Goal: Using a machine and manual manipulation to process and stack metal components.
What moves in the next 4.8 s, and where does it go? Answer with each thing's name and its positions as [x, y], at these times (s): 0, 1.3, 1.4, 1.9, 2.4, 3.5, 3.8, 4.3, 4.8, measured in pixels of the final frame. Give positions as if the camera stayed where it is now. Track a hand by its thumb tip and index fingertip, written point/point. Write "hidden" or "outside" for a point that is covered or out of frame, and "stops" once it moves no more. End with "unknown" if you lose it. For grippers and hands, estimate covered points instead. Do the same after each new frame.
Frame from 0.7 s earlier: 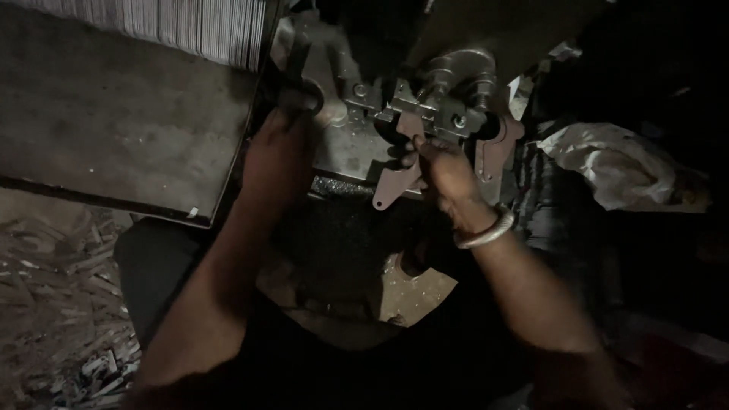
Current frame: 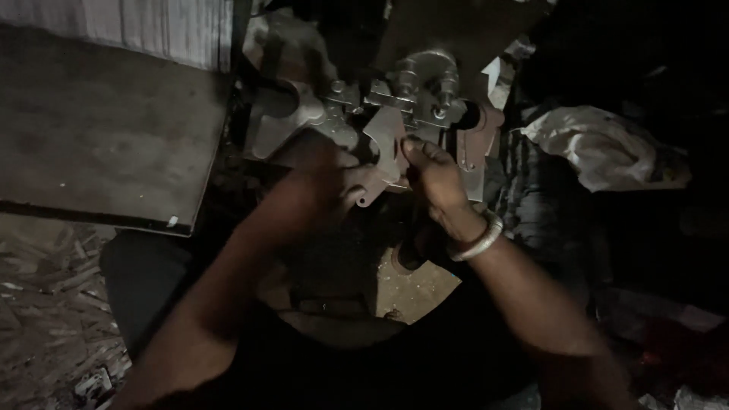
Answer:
flat notched metal plate: [382, 179] [482, 133] [482, 133] [482, 133] [482, 133] [482, 133] [482, 133] hidden hidden
flat notched metal plate: [386, 142] [398, 130] [392, 131] [386, 164] [381, 182] [397, 159] [393, 157] [480, 155] [492, 130]
flat notched metal plate: [298, 108] [298, 108] [298, 108] [298, 108] [298, 108] [307, 97] [327, 111] [400, 140] [398, 139]
left hand: [354, 198]/[369, 173] [394, 195]/[397, 166] [397, 205]/[399, 152] [293, 137]/[288, 110] [296, 140]/[290, 106] [306, 138]/[303, 131] [328, 165]/[330, 133] [395, 188]/[397, 156] [392, 189]/[394, 156]
right hand: [408, 144]/[400, 146] [401, 177]/[397, 152] [398, 184]/[396, 165] [394, 147]/[387, 166] [390, 164]/[384, 181] [407, 136]/[400, 148] [404, 132]/[391, 145] [498, 140]/[497, 152] [496, 104]/[501, 98]

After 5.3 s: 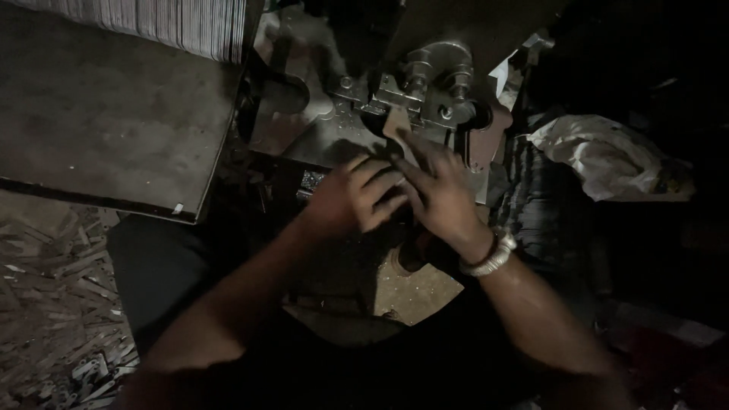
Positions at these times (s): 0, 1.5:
flat notched metal plate: [402, 137] [481, 154]
flat notched metal plate: [312, 100] [404, 138]
right hand: [408, 181]/[400, 152] [502, 157]/[493, 155]

